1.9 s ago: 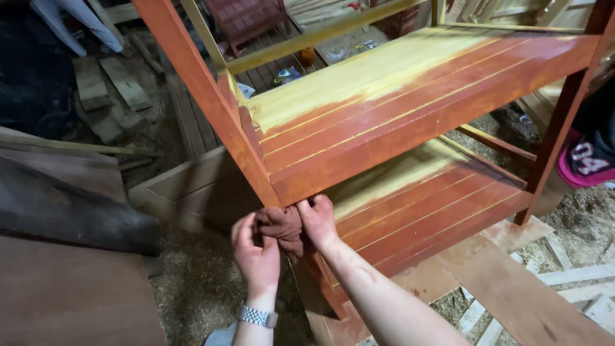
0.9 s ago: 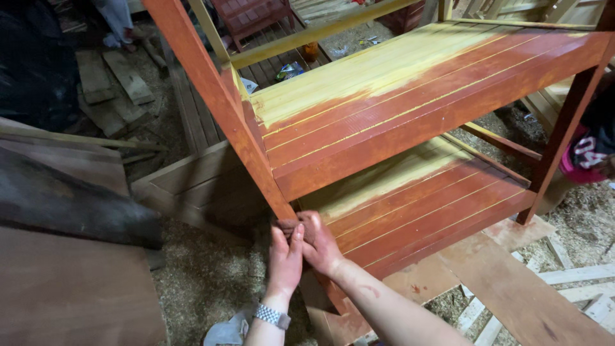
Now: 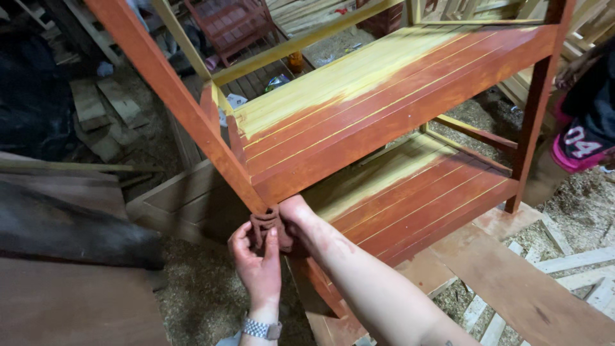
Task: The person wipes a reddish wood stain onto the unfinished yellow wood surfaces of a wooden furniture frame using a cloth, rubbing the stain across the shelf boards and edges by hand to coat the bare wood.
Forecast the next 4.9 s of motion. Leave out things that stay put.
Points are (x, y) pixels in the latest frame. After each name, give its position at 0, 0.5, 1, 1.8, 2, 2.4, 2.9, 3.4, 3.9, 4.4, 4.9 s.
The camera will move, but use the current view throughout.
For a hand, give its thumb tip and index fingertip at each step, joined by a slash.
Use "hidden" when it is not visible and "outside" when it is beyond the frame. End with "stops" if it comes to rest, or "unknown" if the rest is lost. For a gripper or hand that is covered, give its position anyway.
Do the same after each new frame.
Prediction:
reddish-brown stain cloth: (270, 230) (274, 234) (270, 234) (279, 247) (261, 230) (281, 248) (259, 218) (297, 267) (305, 266) (354, 250) (268, 235)
left hand: (272, 231)/(251, 223) (271, 230)/(260, 226) (266, 233)/(259, 232) (263, 247)/(257, 248) (239, 230)/(233, 231) (245, 250)/(247, 242) (247, 247)/(249, 240) (251, 260)/(256, 253) (267, 266)/(273, 261) (274, 268)/(280, 265) (262, 271)/(268, 264)
right hand: (269, 192)/(262, 192) (271, 189)/(273, 185) (279, 191)/(281, 187) (280, 245)/(287, 222) (255, 234)/(270, 213) (278, 263)/(290, 228) (258, 225)/(260, 215) (294, 280)/(293, 248) (313, 274)/(307, 251) (367, 242)/(358, 239) (279, 248)/(282, 202)

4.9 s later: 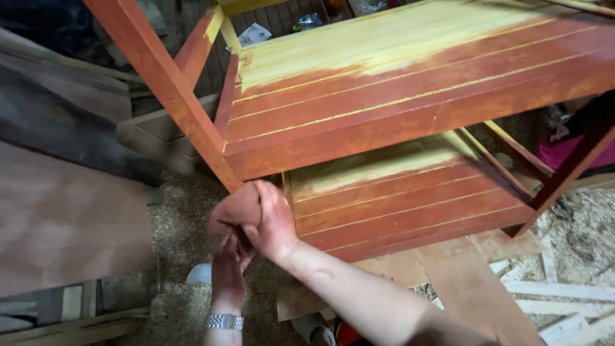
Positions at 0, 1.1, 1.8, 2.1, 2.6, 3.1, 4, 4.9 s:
reddish-brown stain cloth: (237, 211) (290, 175) (267, 266) (218, 188) (436, 125) (289, 161) (451, 70) (482, 52)
left hand: (230, 241)/(239, 233) (196, 243)/(203, 228) (199, 251)/(203, 241) (221, 228)/(210, 215) (251, 200)/(247, 190) (251, 182)/(247, 173) (316, 90)/(298, 86) (334, 89)/(312, 84)
right hand: (248, 226)/(259, 180) (270, 217)/(261, 190) (263, 265)/(254, 252) (229, 217)/(196, 198) (438, 123)/(445, 109) (271, 208)/(265, 181) (471, 76)/(482, 35) (471, 65)/(464, 55)

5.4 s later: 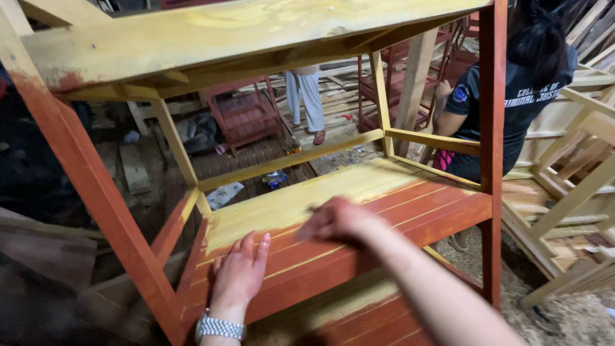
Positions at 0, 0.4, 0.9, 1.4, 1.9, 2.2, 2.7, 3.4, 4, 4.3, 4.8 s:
reddish-brown stain cloth: (320, 226) (342, 211) (349, 202) (295, 225) (369, 192) (310, 216) (400, 188) (425, 181) (449, 190) (448, 200) (443, 192)
left hand: (265, 238)/(251, 231) (270, 237)/(255, 228) (268, 239)/(253, 232) (270, 233)/(250, 221) (275, 231)/(257, 220) (271, 234)/(255, 223) (272, 237)/(258, 231) (324, 232)/(298, 243) (322, 232)/(312, 229) (321, 234)/(300, 239) (321, 236)/(307, 234)
right hand: (325, 236)/(317, 230) (329, 217)/(336, 211) (343, 214)/(339, 209) (286, 232)/(288, 225) (363, 201)/(367, 194) (308, 225)/(313, 210) (395, 193)/(398, 178) (418, 187)/(418, 179) (444, 195)/(447, 180) (437, 202)/(440, 193) (435, 189)/(450, 188)

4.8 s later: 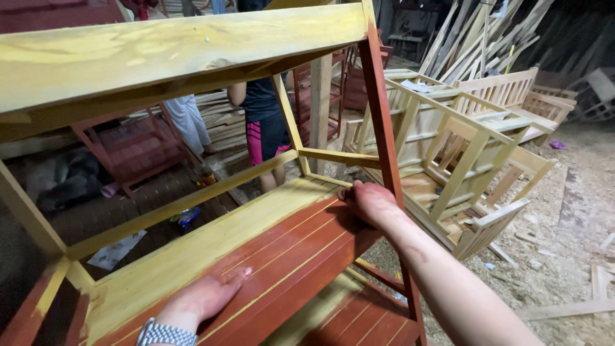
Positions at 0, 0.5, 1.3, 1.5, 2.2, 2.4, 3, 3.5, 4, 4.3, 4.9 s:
reddish-brown stain cloth: (355, 199) (392, 187) (420, 207) (390, 205) (378, 238) (365, 289) (400, 210) (403, 212) (359, 247) (346, 225) (358, 204)
left hand: (246, 272)/(231, 273) (249, 276)/(239, 275) (252, 281)/(242, 272) (252, 282)/(245, 269) (248, 286)/(235, 279) (248, 284)/(232, 279) (252, 286)/(243, 271) (252, 284)/(232, 275) (328, 254)/(303, 222) (346, 204)/(338, 199) (374, 197)/(359, 179)
right hand: (347, 198)/(359, 194) (387, 189)/(400, 180) (412, 201)/(414, 181) (385, 208)/(380, 190) (374, 238)/(388, 220) (382, 253)/(386, 238) (393, 214)/(416, 209) (400, 207)/(422, 207) (383, 219)/(361, 219) (370, 200)/(349, 208) (399, 195)/(387, 195)

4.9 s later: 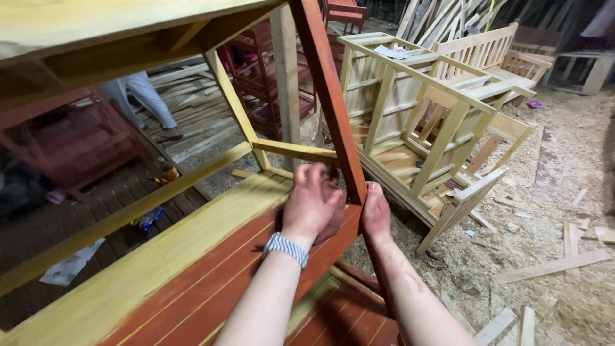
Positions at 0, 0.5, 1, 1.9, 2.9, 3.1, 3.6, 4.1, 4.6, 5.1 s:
reddish-brown stain cloth: (325, 204) (300, 202) (293, 199) (294, 199) (297, 198) (296, 197) (296, 196) (295, 192) (295, 192) (296, 204)
left hand: (343, 194)/(326, 173) (306, 164)/(305, 171) (341, 200)/(344, 196) (344, 212)/(350, 206) (340, 209)/(347, 201) (344, 214)/(348, 204) (353, 209)/(348, 193) (343, 196)/(346, 200) (350, 195)/(352, 194) (354, 200)/(353, 200)

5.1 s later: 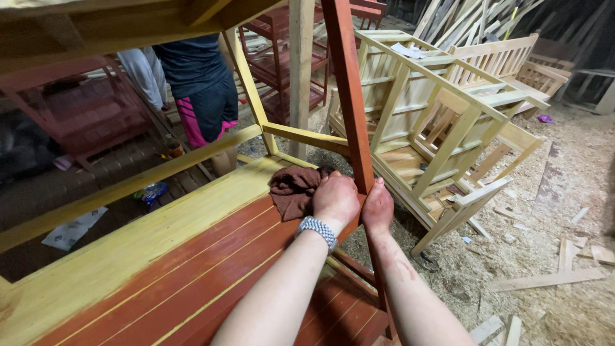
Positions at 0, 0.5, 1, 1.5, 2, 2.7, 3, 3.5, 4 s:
reddish-brown stain cloth: (299, 190) (301, 191) (296, 183) (301, 173) (296, 182) (300, 185) (286, 193) (241, 223) (187, 256)
left hand: (356, 192)/(354, 192) (364, 195)/(363, 198) (345, 191)/(344, 181) (340, 177)/(343, 173) (336, 194)/(341, 188) (338, 202)/(345, 198) (316, 215)/(323, 211) (263, 254)/(271, 248) (201, 298)/(214, 287)
right hand: (379, 180)/(365, 181) (379, 179)/(365, 182) (377, 181)/(366, 182) (378, 184)/(365, 183) (378, 185)/(366, 184) (380, 180)/(367, 185) (379, 176)/(376, 178) (372, 190)/(385, 181) (317, 209)/(318, 196)

